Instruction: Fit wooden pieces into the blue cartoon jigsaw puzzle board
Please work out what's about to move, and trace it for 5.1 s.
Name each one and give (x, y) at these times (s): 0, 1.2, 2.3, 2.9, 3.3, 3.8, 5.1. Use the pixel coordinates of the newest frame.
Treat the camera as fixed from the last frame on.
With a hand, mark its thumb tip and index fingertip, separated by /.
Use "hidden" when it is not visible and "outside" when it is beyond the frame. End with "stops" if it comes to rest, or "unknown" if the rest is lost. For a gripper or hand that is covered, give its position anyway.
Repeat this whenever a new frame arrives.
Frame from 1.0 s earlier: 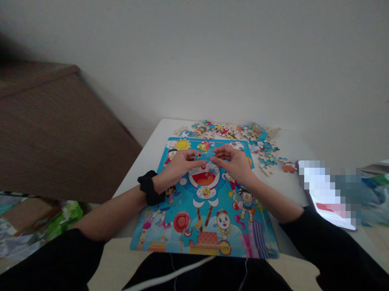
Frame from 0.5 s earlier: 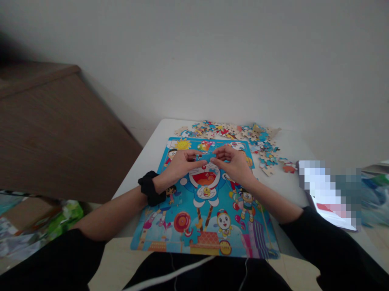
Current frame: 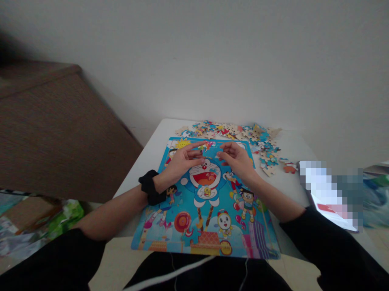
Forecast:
sky-blue jigsaw piece: (211, 154) (226, 146) (225, 147) (224, 147) (224, 147) (223, 146) (221, 154)
left hand: (207, 161)/(206, 142) (210, 167)/(211, 156) (206, 162)/(205, 158) (206, 164)/(206, 156) (206, 162)/(207, 155) (205, 161)/(207, 154) (209, 166)/(210, 164)
right hand: (217, 152)/(220, 149) (232, 145)/(231, 141) (232, 146)/(231, 141) (232, 147)/(231, 141) (231, 146)/(230, 140) (229, 146)/(227, 140) (222, 153)/(219, 144)

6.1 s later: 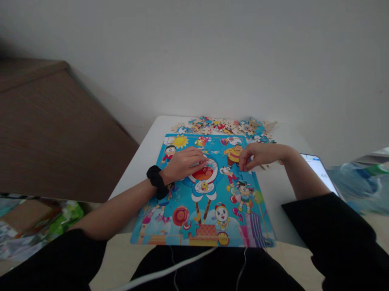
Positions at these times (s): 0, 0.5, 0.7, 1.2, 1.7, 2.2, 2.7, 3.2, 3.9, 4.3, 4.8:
left hand: (206, 165)/(208, 162) (207, 165)/(211, 161) (213, 170)/(219, 166) (244, 209)/(258, 195) (241, 203)/(253, 186) (240, 197)/(250, 178) (239, 196)/(245, 175) (238, 195)/(248, 176) (238, 200)/(250, 183) (236, 199)/(246, 179) (239, 195)/(246, 175)
right hand: (245, 171)/(242, 172) (250, 173)/(245, 174) (251, 173)/(245, 174) (252, 174)/(244, 175) (251, 170)/(243, 171) (254, 160)/(248, 160) stops

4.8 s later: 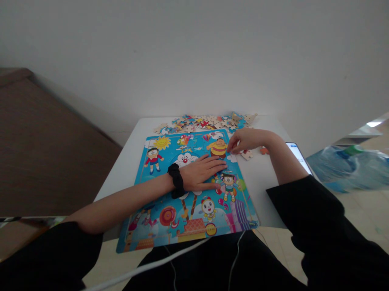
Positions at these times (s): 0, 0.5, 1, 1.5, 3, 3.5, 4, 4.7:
blue and black jigsaw piece: hidden hidden hidden (229, 124) (231, 158) (227, 176) (226, 177) (230, 177)
left hand: (221, 189)/(228, 168) (227, 181)/(228, 169) (225, 181)/(228, 169) (225, 181)/(228, 169) (224, 178)/(228, 170) (225, 181)/(228, 169) (225, 183)/(229, 168) (227, 186)/(232, 174)
right hand: (233, 153)/(228, 154) (251, 139)/(246, 138) (247, 129)/(245, 127) (229, 126)/(229, 125) (235, 162)/(230, 154) (234, 176)/(236, 177) (233, 193)/(229, 183) (238, 184)/(235, 179)

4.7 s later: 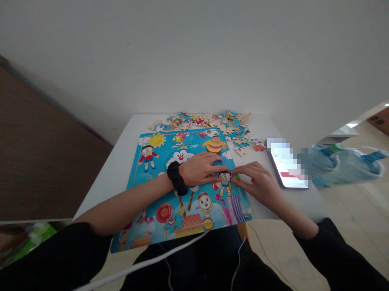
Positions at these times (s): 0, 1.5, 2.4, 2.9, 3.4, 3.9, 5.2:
jigsaw piece with cartoon face detail: hidden hidden (235, 134) (236, 135) (233, 139) (225, 178) (224, 176)
left hand: (224, 181)/(228, 170) (220, 185)/(226, 173) (221, 185)/(227, 173) (221, 186)/(228, 173) (220, 178)/(227, 172) (214, 170)/(225, 172) (223, 182)/(222, 178)
right hand: (234, 180)/(231, 175) (231, 177)/(233, 178) (233, 131)/(236, 130) (236, 134)/(237, 134) (239, 143)/(242, 143) (229, 189)/(225, 184) (229, 181)/(226, 179)

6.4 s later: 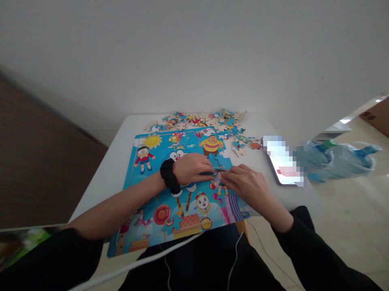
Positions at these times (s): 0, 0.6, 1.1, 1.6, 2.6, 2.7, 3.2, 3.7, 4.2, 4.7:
mostly blue jigsaw piece: hidden hidden (241, 129) (240, 128) (212, 133) (209, 132) (198, 138) (195, 149) (165, 177) (150, 173)
left hand: (215, 180)/(213, 175) (221, 187)/(220, 183) (220, 185)/(224, 181) (218, 185)/(223, 181) (220, 184)/(223, 182) (218, 172)/(218, 172) (196, 130)/(196, 138) (198, 132)/(193, 143) (157, 165)/(157, 171) (146, 172)/(147, 164)
right hand: (223, 179)/(222, 179) (228, 179)/(223, 178) (250, 134)/(245, 126) (245, 128)/(244, 129) (215, 137)/(214, 137) (215, 137)/(212, 136) (208, 156)/(198, 150) (201, 148)/(203, 150) (169, 179)/(179, 186) (154, 180)/(152, 178)

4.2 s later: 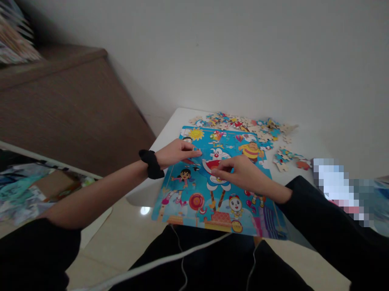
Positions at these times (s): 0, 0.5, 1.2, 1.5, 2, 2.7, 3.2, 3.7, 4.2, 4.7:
mostly blue jigsaw piece: (207, 167) (190, 161) (187, 160) (186, 158) (190, 160) hidden hidden hidden hidden hidden
yellow-orange jigsaw piece: hidden hidden hidden hidden hidden (210, 119) (215, 118) (243, 145) (270, 140) (251, 148)
left hand: (205, 155)/(201, 160) (189, 158)/(189, 152) (183, 170)/(186, 161) (185, 173)/(186, 157) (191, 140)/(191, 134) (198, 137)/(200, 133) (197, 137)/(199, 132) (243, 150)/(242, 157) (244, 150)/(243, 150) (243, 156)/(246, 152)
right hand: (212, 171)/(217, 179) (194, 167)/(191, 165) (191, 170)/(187, 163) (191, 170)/(187, 163) (224, 125)/(220, 121) (210, 124)/(207, 117) (218, 118)/(219, 116) (245, 148)/(247, 148) (273, 142)/(273, 139) (256, 149)/(255, 143)

